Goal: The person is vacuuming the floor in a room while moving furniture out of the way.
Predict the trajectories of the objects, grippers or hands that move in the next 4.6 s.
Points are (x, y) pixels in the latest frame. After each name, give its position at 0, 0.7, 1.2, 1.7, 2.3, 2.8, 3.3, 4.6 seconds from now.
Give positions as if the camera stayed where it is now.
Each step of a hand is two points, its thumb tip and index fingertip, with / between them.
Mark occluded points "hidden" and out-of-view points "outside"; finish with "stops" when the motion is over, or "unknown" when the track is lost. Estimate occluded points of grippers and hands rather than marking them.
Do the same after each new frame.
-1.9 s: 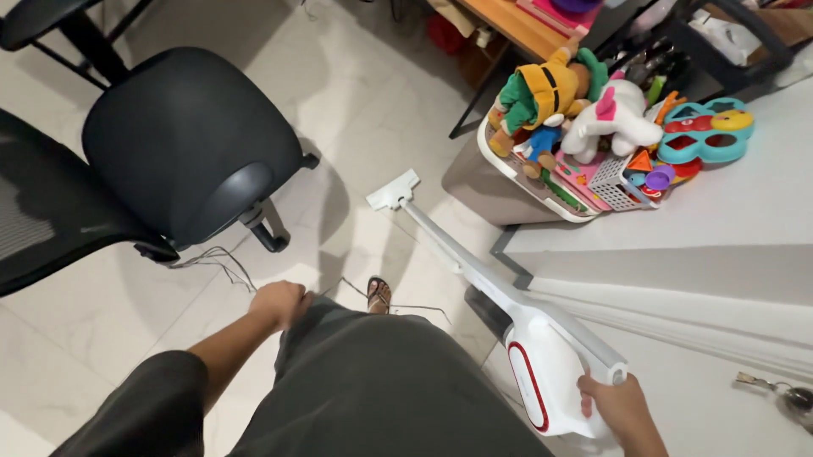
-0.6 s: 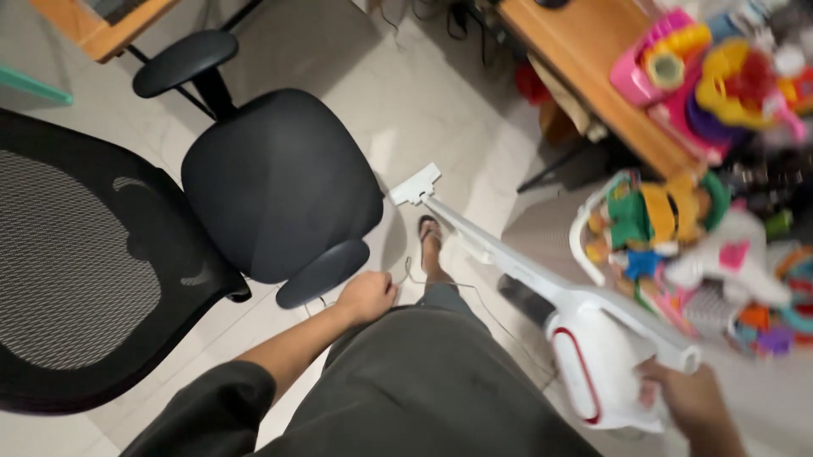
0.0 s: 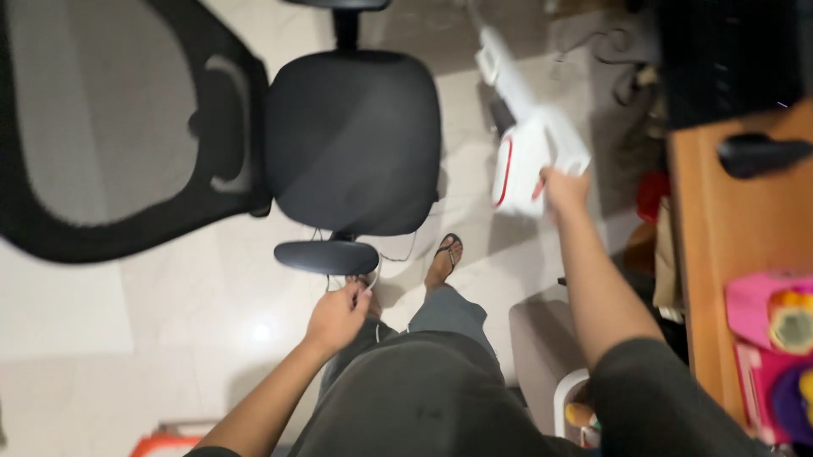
white stick vacuum cleaner with red trim: (523, 133) (550, 399) (557, 267) (529, 153) (519, 415) (581, 222) (542, 360) outside
gray power cord: (373, 279) (427, 299) (398, 312) (379, 298) (395, 286) (374, 294) (385, 298) (364, 439)
left hand: (368, 292)/(360, 303) (418, 320)/(401, 320) (386, 331)/(376, 335) (361, 321)/(354, 334) (403, 313)/(401, 312) (364, 318)/(371, 318) (366, 335)/(374, 334) outside
right hand: (543, 173)/(557, 166) outside (583, 332)/(589, 331) (537, 198)/(551, 190) outside (581, 263)/(593, 264) (539, 415)/(550, 417) outside

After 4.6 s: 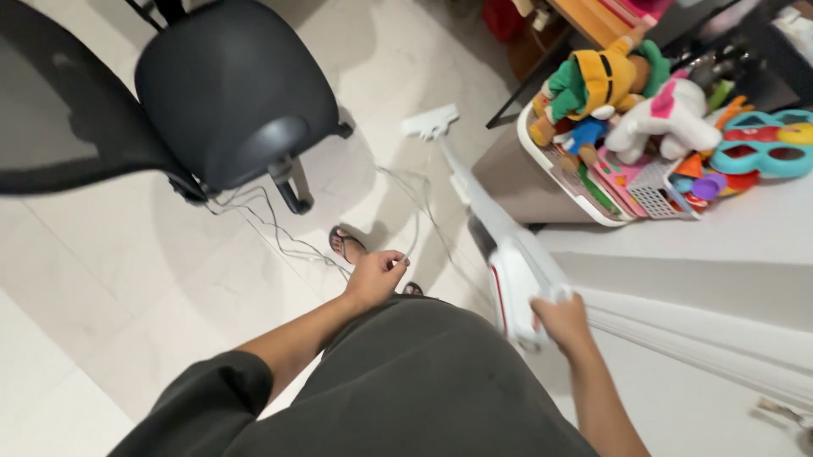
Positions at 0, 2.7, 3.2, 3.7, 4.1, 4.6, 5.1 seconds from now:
white stick vacuum cleaner with red trim: (508, 248) hidden (461, 251) (514, 317) (478, 294) (472, 316) (444, 277)
black mesh-back office chair: (191, 114) outside outside (307, 14) stops
gray power cord: (406, 256) (138, 158) (138, 158) (192, 119) (214, 261) (218, 333) (219, 349)
left hand: (406, 263)/(406, 266) outside outside (210, 141)/(200, 143) (237, 287)/(227, 295) (215, 324)/(223, 335) (224, 321)/(229, 321)

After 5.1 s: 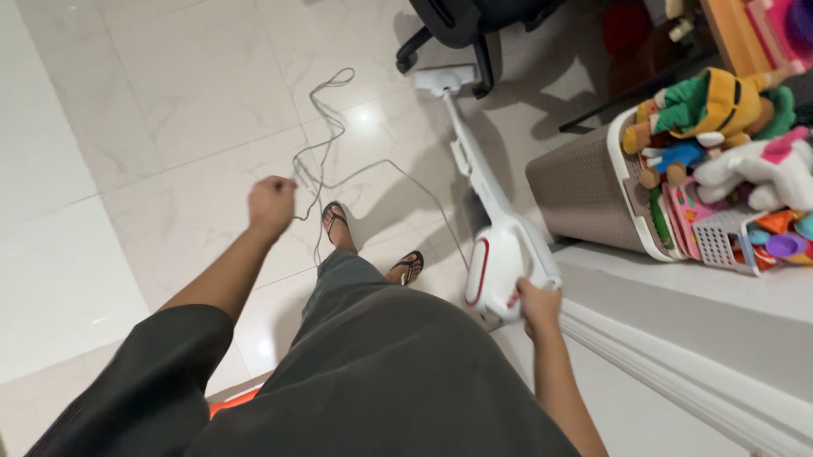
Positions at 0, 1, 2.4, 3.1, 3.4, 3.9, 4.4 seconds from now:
white stick vacuum cleaner with red trim: (498, 231) (361, 104) (366, 99) (396, 98) (322, 30) outside outside
gray power cord: (305, 184) (227, 106) (293, 290) (47, 173) outside outside outside
left hand: (288, 182)/(290, 186) (274, 162)/(274, 167) (281, 444)/(284, 455) (130, 205)/(142, 214) (80, 127)/(96, 137) (93, 67)/(108, 78) (78, 30)/(87, 37)
right hand: (522, 286)/(522, 288) (389, 146)/(390, 148) (418, 107)/(422, 107) (456, 98)/(467, 97) (369, 23)/(380, 20) outside outside

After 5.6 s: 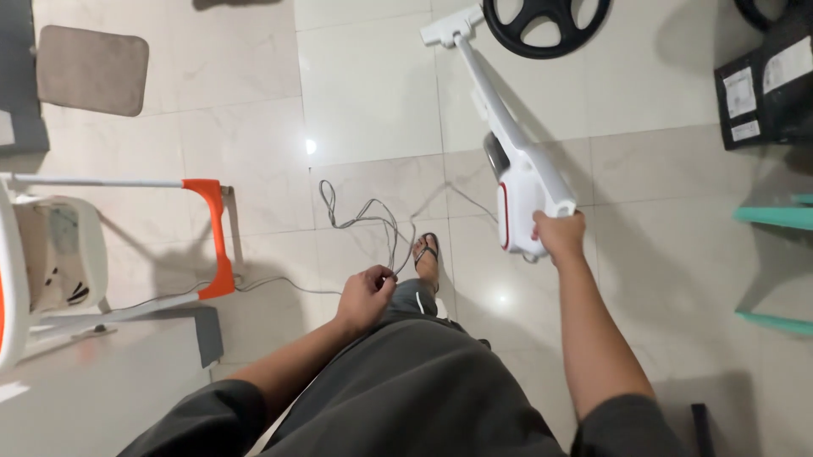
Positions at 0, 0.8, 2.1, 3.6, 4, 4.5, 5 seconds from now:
white stick vacuum cleaner with red trim: (521, 171) (599, 260) (607, 96) (685, 79) (483, 46) (370, 33) (734, 37)
gray power cord: (391, 264) (411, 172) (379, 166) (372, 170) (363, 182) (363, 152) (419, 37)
left hand: (392, 279)/(394, 280) (409, 172)/(412, 178) (377, 169)/(382, 176) (380, 167)/(383, 180) (379, 186)/(384, 197) (381, 152)/(388, 163) (419, 37)/(420, 53)
right hand: (538, 219)/(542, 222) (662, 320)/(673, 328) (689, 111)/(705, 119) outside (541, 38)/(549, 38) (409, 29)/(417, 30) outside

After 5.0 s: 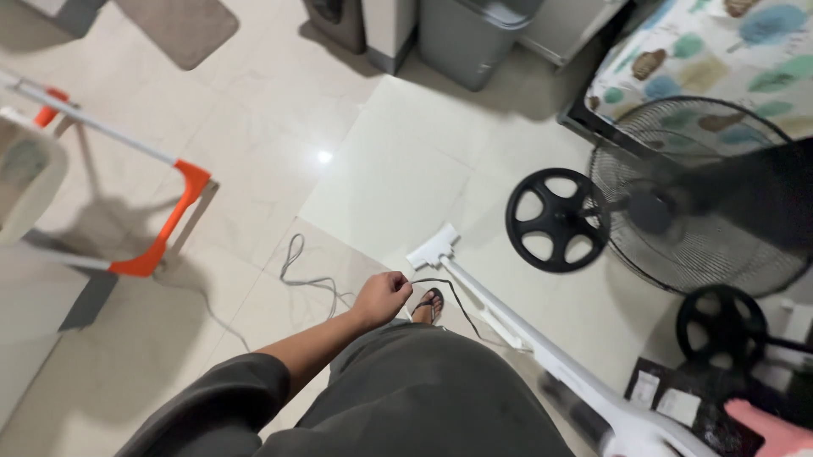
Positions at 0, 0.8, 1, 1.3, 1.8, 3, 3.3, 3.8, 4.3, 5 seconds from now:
white stick vacuum cleaner with red trim: (622, 421) (436, 136) (342, 59) (330, 53) (407, 314) outside (312, 452) (493, 339) (360, 410) (645, 382)
gray power cord: (409, 282) (307, 163) (260, 131) (263, 99) (339, 124) (330, 333) (348, 313) (379, 185) (438, 237) (519, 270)
left hand: (407, 286)/(404, 291) (303, 168)/(303, 177) (259, 137)/(260, 146) (263, 102)/(265, 113) (330, 120)/(330, 130) (329, 327)/(328, 322) (341, 308)/(338, 303) (369, 185)/(366, 183) (433, 233)/(427, 233) (512, 267)/(501, 266)
right hand: (639, 401)/(644, 396) (473, 165)/(482, 168) (373, 78)/(382, 83) (355, 77)/(365, 84) (410, 388)/(410, 395) outside outside (465, 356)/(463, 363) (301, 444)/(286, 454) (606, 397)/(618, 407)

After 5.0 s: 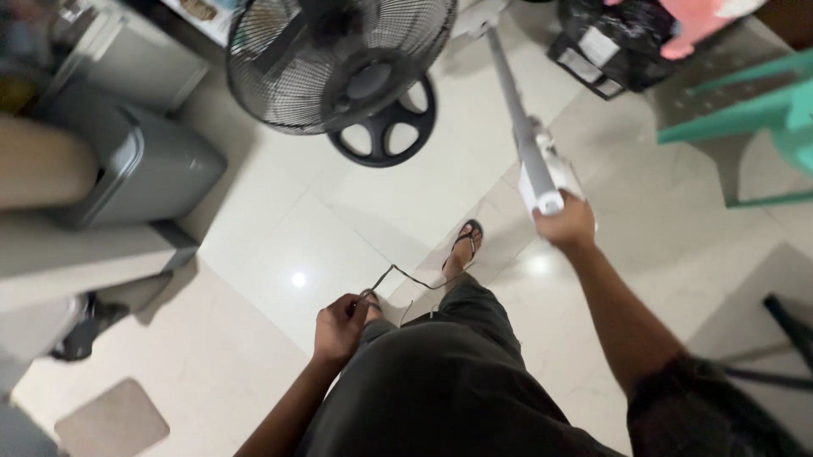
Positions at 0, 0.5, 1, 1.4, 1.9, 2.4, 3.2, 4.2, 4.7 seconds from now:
white stick vacuum cleaner with red trim: (536, 159) (542, 180) (566, 410) (571, 313) (628, 402) (635, 131) (625, 41) (573, 59) (608, 154)
gray power cord: (372, 288) (362, 285) (423, 323) (412, 319) (413, 289) (437, 193) (462, 151) (434, 207) (420, 281)
left hand: (364, 302)/(363, 306) (363, 295)/(361, 297) (417, 328)/(417, 329) (410, 327)/(407, 329) (409, 294)/(406, 297) (435, 198)/(431, 204) (463, 155)/(460, 163) (437, 215)/(437, 220) (420, 287)/(420, 287)
right hand: (538, 211)/(554, 195) (557, 223)/(570, 216) outside (576, 361)/(574, 364) outside (678, 180)/(686, 184) (689, 76)/(708, 66) (617, 86)/(623, 88) (665, 184)/(671, 180)

